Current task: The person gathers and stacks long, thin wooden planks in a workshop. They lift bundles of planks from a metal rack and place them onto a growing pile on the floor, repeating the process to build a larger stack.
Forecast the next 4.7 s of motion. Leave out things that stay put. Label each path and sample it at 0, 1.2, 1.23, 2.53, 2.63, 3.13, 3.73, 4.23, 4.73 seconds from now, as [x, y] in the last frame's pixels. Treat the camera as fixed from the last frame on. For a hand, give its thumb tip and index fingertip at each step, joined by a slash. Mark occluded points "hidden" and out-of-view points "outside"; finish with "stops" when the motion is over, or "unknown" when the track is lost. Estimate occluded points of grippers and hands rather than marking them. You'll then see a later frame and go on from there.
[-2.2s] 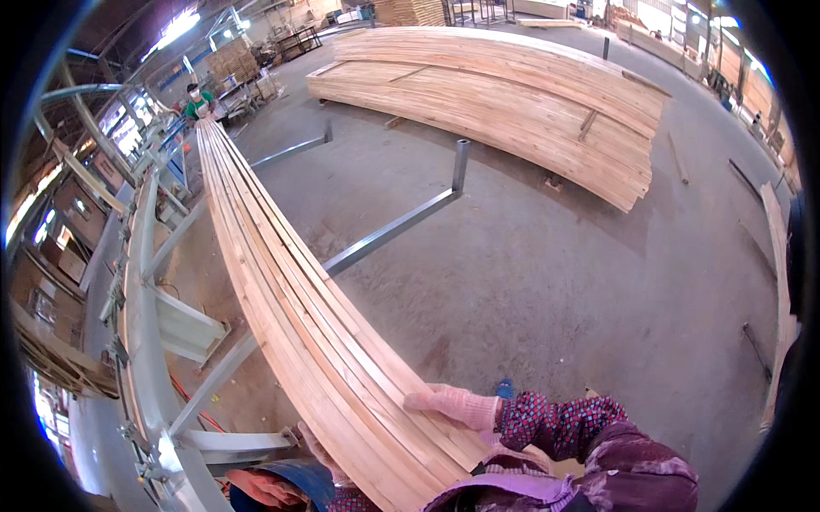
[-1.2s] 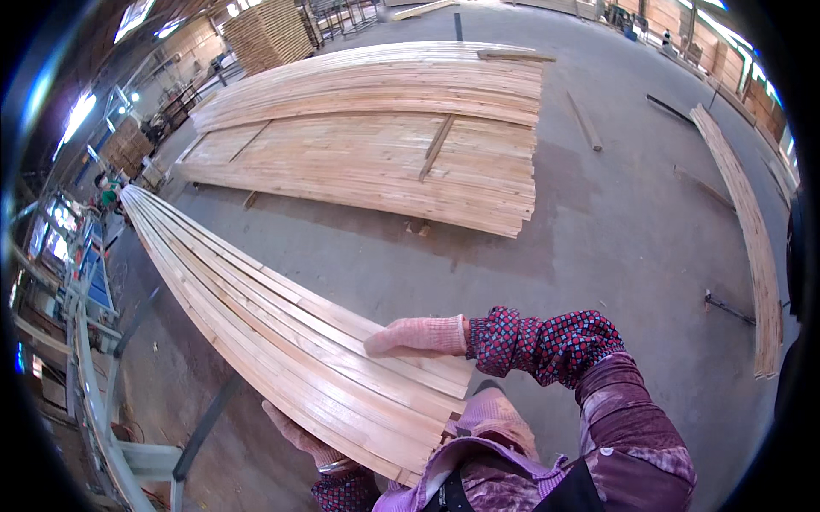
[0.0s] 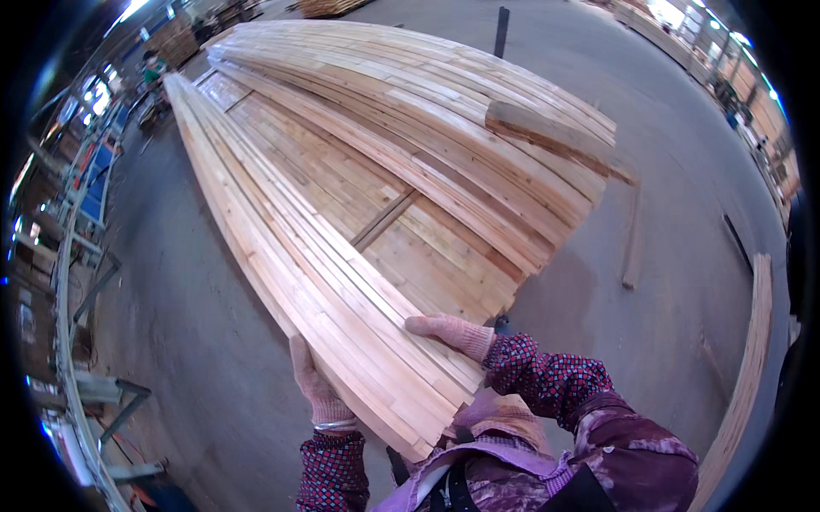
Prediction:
bundle of long pale wooden planks: [284, 250] [400, 151] [401, 149] [409, 154] [411, 149] [399, 150] hidden hidden hidden
short dark wooden block: [559, 141] [559, 141] [559, 141] [559, 141] [539, 135] [466, 89] [406, 137] [319, 145] [258, 152]
left hand: [295, 340]/[318, 319] [478, 213]/[488, 218] [477, 214]/[488, 218] [528, 224]/[505, 237] [531, 218]/[505, 231] [562, 209]/[517, 227] unknown
right hand: [411, 320]/[397, 339] [521, 237]/[518, 250] [522, 235]/[519, 245] [577, 173]/[577, 126] [582, 166]/[571, 124] [484, 100]/[458, 72] [416, 153]/[395, 149] [327, 152]/[300, 157] [269, 160]/[240, 164]

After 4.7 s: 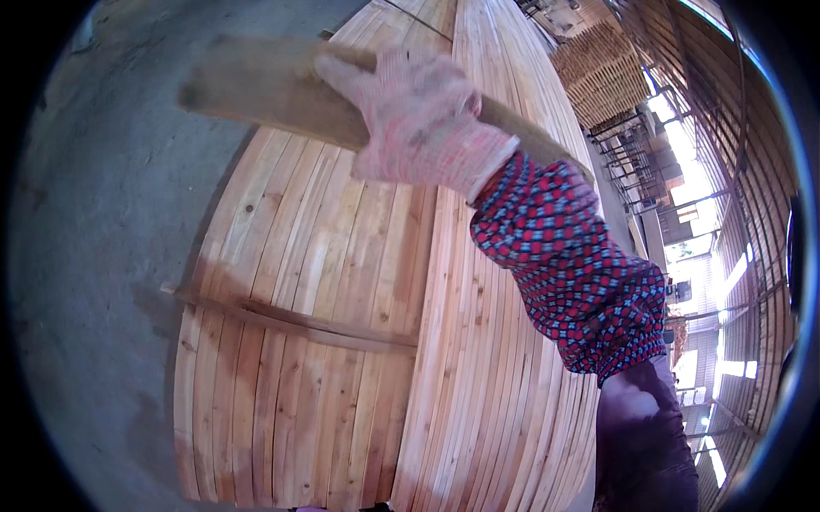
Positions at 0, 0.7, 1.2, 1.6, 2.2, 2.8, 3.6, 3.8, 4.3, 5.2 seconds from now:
short dark wooden block: [391, 105] [419, 236] [533, 389] [547, 426] [545, 459] stops
right hand: [382, 141]/[350, 79] [413, 278]/[373, 217] [512, 428]/[503, 364] [529, 466]/[559, 417] [492, 498]/[515, 468] unknown

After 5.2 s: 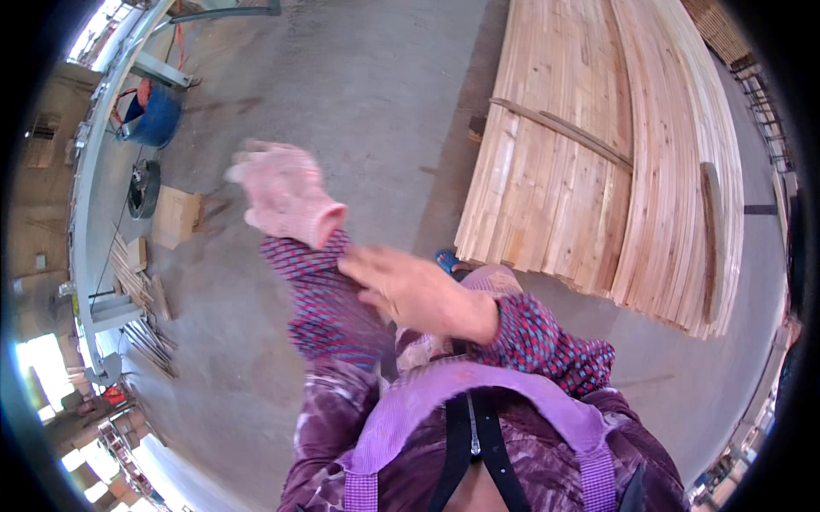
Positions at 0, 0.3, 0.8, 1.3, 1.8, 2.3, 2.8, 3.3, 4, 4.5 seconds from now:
pink knit work glove: [287, 192] [284, 238] [446, 301] [458, 271] [443, 270] [447, 292] [453, 262] [433, 206] [388, 223] [384, 206]
left hand: [226, 193]/[228, 165] [233, 189]/[255, 143] [472, 331]/[500, 291] [495, 297]/[523, 228] [484, 302]/[512, 236] [483, 297]/[499, 272] [491, 257]/[489, 204] [346, 146]/[362, 133] [336, 151]/[383, 118] [335, 120]/[371, 89]
right hand: [362, 303]/[349, 269] [444, 257]/[450, 251] [458, 216]/[463, 206] [461, 213]/[466, 212] [462, 216]/[464, 207] [442, 232]/[444, 220] [452, 212]/[454, 211] [543, 211]/[489, 196] [431, 297]/[412, 271] [437, 309]/[424, 287]

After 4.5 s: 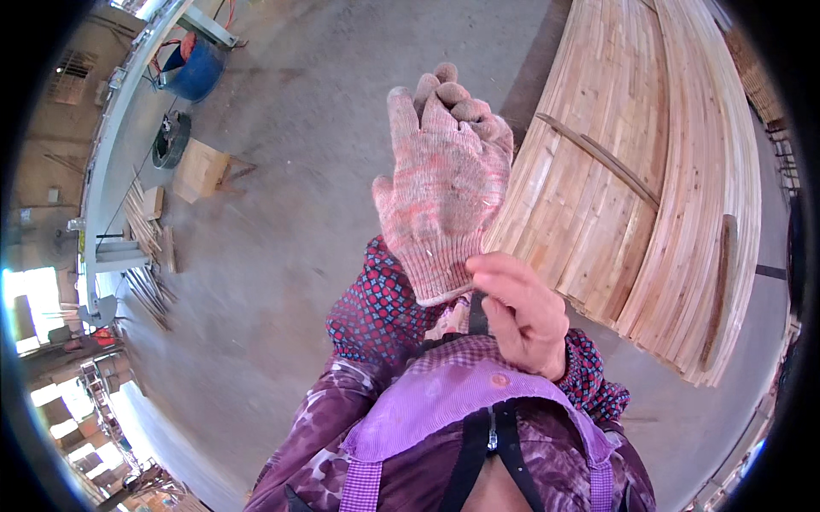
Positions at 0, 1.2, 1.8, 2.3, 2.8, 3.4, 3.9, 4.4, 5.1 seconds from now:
pink knit work glove: [438, 192] [431, 204] [419, 190] [507, 292] [494, 277] [446, 236] [414, 230] [320, 185] [240, 111]
left hand: [405, 99]/[449, 77] [368, 132]/[410, 87] [369, 115]/[398, 76] [549, 315]/[576, 256] [530, 294]/[551, 239] [493, 245]/[487, 173] [441, 230]/[431, 204] [346, 178]/[354, 158] [255, 95]/[247, 74]
right hand: [473, 302]/[470, 277] [463, 276]/[483, 260] [505, 281]/[512, 276] [524, 207]/[530, 204] [506, 197]/[510, 196] [458, 173]/[463, 167] [404, 169]/[407, 166] [320, 144]/[328, 143] [238, 95]/[245, 93]

